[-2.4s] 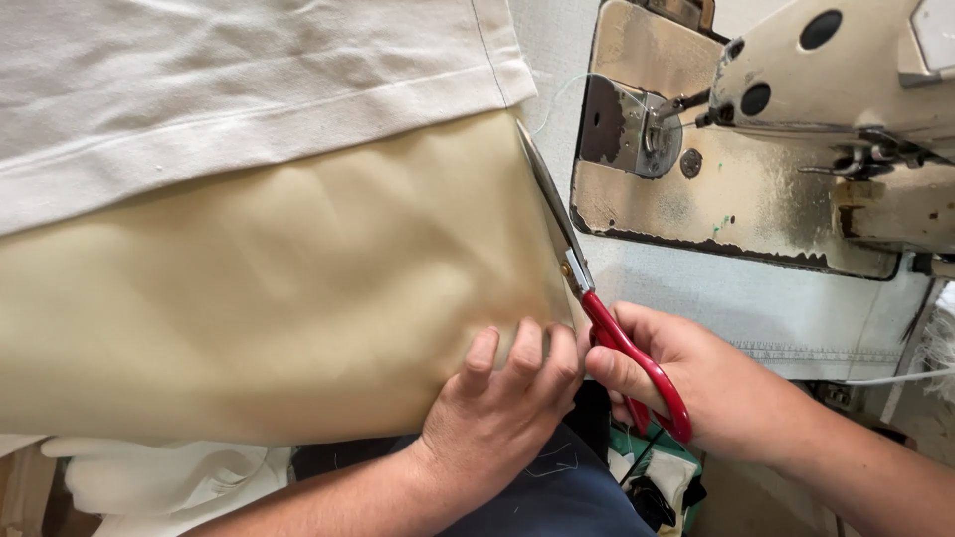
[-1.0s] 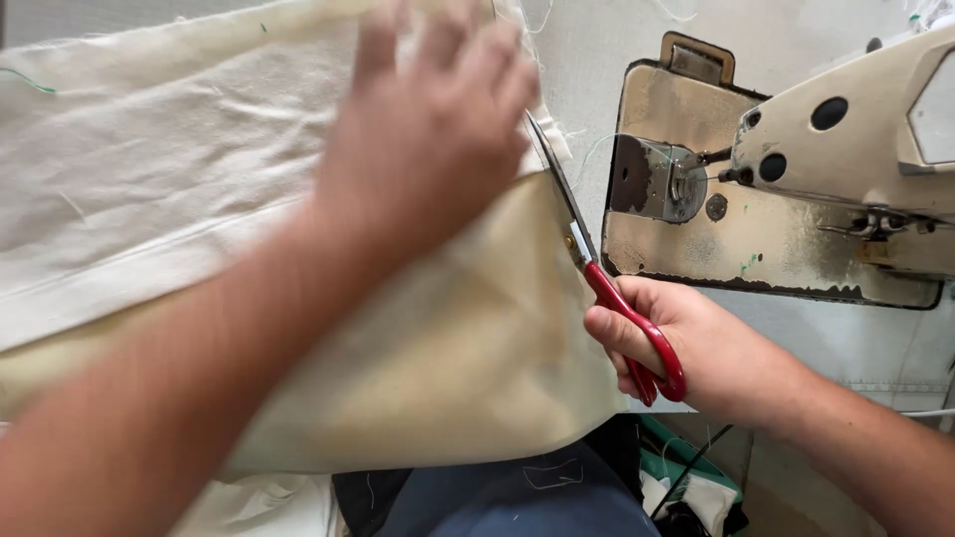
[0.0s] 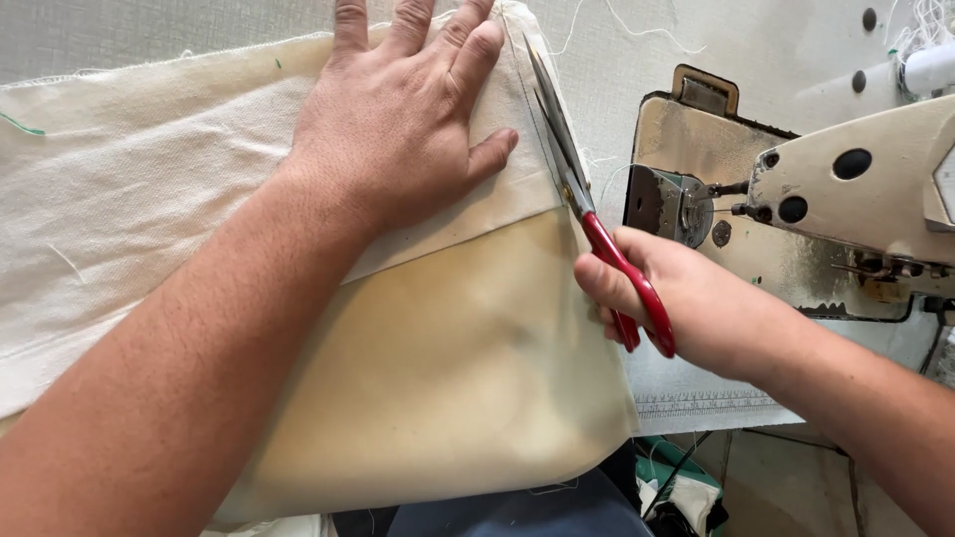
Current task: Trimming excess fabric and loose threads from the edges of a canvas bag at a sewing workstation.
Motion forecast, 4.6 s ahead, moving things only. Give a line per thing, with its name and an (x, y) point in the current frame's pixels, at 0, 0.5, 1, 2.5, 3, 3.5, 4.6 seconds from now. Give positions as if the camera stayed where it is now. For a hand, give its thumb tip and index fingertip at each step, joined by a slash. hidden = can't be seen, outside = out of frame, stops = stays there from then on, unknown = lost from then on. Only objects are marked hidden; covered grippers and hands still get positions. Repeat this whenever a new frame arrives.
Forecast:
cream canvas bag with green handles: (328, 268) (321, 271) (324, 273) (407, 430) outside outside (426, 346)
red-handled scissors: (588, 218) (579, 189) (571, 162) (838, 284) stops
left hand: (517, 135)/(494, 21) (514, 136)/(492, 21) (515, 133)/(492, 24) (473, 338)/(455, 307) unknown
right hand: (575, 262)/(600, 297) (558, 231)/(590, 271) (555, 207)/(587, 248) (742, 435)/(755, 341) outside unknown

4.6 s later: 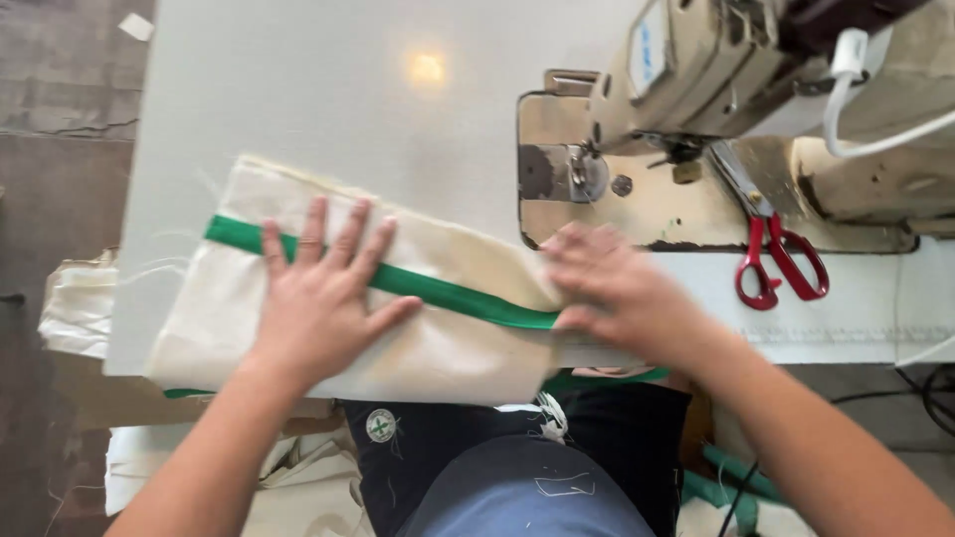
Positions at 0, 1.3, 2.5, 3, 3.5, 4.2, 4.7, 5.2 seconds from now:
cream canvas bag with green handles: (366, 298) (426, 269) (423, 271) (420, 272) (448, 297) (413, 304) (409, 308) (415, 330)
left hand: (414, 297)/(389, 218) (475, 238)/(439, 162) (587, 274)/(578, 197) (585, 253)/(575, 180) (576, 373)/(594, 250) (282, 307)/(229, 313) (276, 466)/(279, 424) (241, 496)/(243, 458)
right hand: (556, 309)/(543, 259) (590, 267)/(574, 221) (596, 206)/(589, 155) (733, 405)/(709, 405) (546, 500)/(536, 447) (565, 427)/(542, 403) (573, 447)/(558, 419) (630, 482)/(607, 471)

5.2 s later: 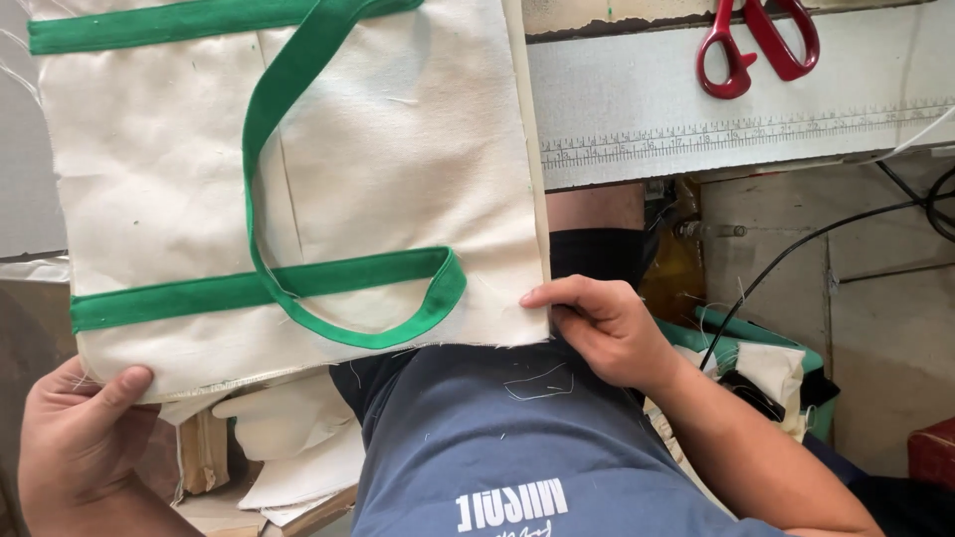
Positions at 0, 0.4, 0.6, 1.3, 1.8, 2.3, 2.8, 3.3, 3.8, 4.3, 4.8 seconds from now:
cream canvas bag with green handles: (291, 172) (298, 172) (293, 170) (276, 107) (265, 66) outside outside outside outside outside outside
left hand: (144, 372)/(145, 337) (132, 372)/(129, 335) (117, 374)/(114, 328) (508, 138)/(483, 37) (503, 133)/(479, 30) (490, 39)/outside (488, 37)/outside (483, 144)/(461, 20) (486, 135)/(472, 18) (483, 56)/outside (478, 77)/outside
right hand: (560, 313)/(531, 302) (554, 293)/(535, 303) (550, 306)/(532, 306) (518, 284)/(504, 285) (502, 181)/(502, 136) (483, 108)/(488, 55) (513, 99)/(513, 77) (508, 193)/(493, 176) (503, 182)/(497, 162) (495, 114)/(488, 78) (515, 97)/(485, 61)

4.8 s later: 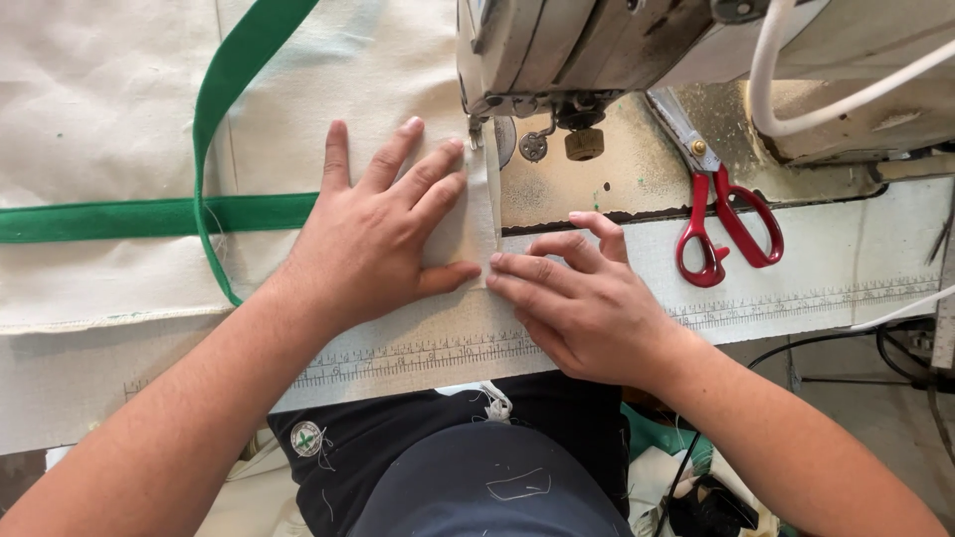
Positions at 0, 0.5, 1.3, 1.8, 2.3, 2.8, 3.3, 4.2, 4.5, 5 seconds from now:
cream canvas bag with green handles: (231, 97) (225, 61) outside outside (3, 84) (103, 298) (109, 305) (162, 308) (148, 312) (123, 301)
red-handled scissors: (707, 170) (707, 170) (707, 170) (707, 170) (707, 170) (704, 168) (546, 458) (497, 405) (488, 390) (443, 349)
left hand: (479, 274)/(455, 177) (477, 203)/(463, 94) (463, 80)/outside (447, 88)/outside (294, 99)/outside (406, 307)/(340, 201) (424, 343)/(332, 220) (422, 361)/(323, 227) (424, 363)/(315, 226) (424, 363)/(309, 232)
right hand: (517, 309)/(488, 277) (510, 236)/(480, 210) unknown

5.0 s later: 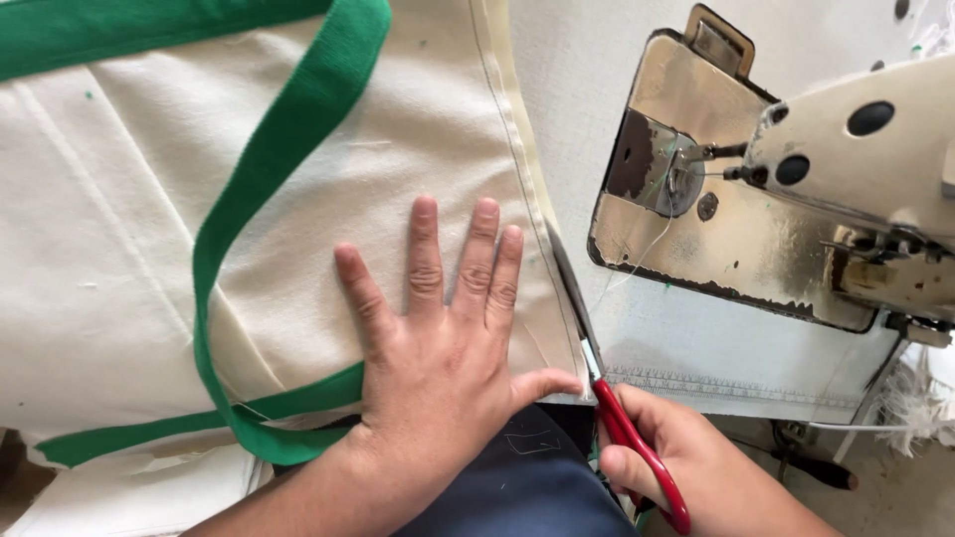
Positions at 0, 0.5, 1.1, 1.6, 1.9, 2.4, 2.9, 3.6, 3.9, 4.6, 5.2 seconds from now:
cream canvas bag with green handles: (261, 216) (214, 188) (228, 161) (215, 153) (209, 150) (196, 152) (203, 155) (93, 254) (87, 250) (187, 22) (168, 108)
red-handled scissors: (598, 383) (595, 345) (582, 295) (567, 242) (552, 179) (534, 118) (518, 68) (565, 217) (637, 232) (794, 286) (818, 265)
left hand: (588, 395)/(520, 223) (605, 358)/(551, 140) (498, 133)/outside (502, 140)/outside (499, 139)/outside (496, 141)/outside (494, 142)/outside (433, 354)/(435, 139) (439, 389)/(486, 229) outside outside
right hand: (606, 460)/(613, 457) (600, 420)/(595, 421) (570, 367)/(604, 374) (556, 310)/(580, 327) (538, 248)/(564, 272) (520, 189)/(548, 217) (510, 133)/(546, 179) (566, 296)/(600, 296) (631, 325)/(645, 309) (741, 309)/(772, 346) (713, 232)/(730, 215)

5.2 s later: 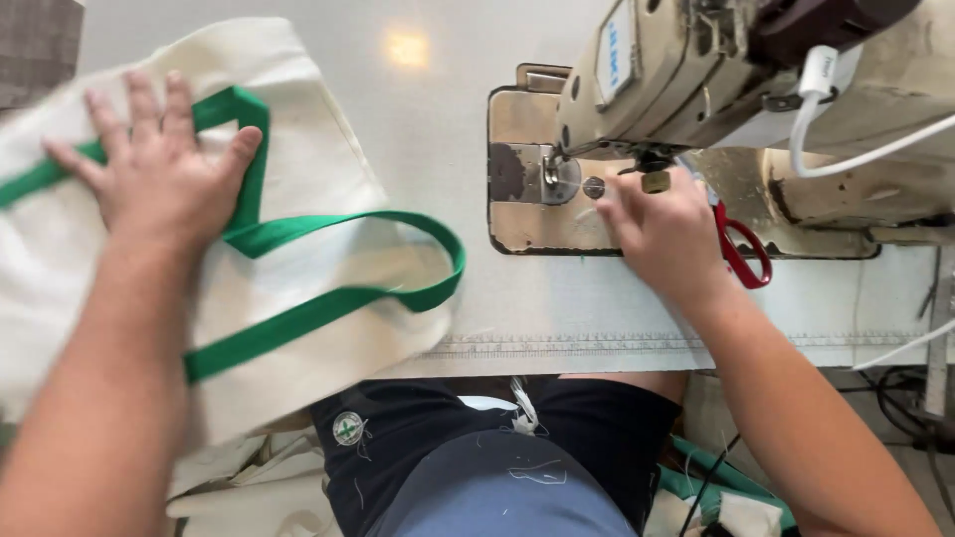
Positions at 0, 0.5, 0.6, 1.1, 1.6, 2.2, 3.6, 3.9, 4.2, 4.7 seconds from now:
cream canvas bag with green handles: (216, 239) (279, 303) (308, 326) (461, 309) (427, 314) (449, 278) (451, 288) (447, 287) (448, 283) (450, 271)
left hand: (253, 129)/(176, 77) (365, 233)/(312, 147) (414, 277)/(373, 182) (563, 279)/(548, 190) (502, 292)/(479, 204) (564, 282)/(550, 195) (566, 297)/(561, 202) (563, 292)/(556, 200) (552, 304)/(546, 227) (551, 296)/(542, 217)
right hand: (595, 207)/(603, 191) (678, 163)/(691, 172) (688, 147)/(700, 157) (575, 278)/(584, 222) (529, 285)/(541, 219) (554, 250)/(564, 180) (848, 235)/(862, 214) (625, 329)/(625, 285) (557, 371)/(557, 317) (557, 359)/(556, 303)

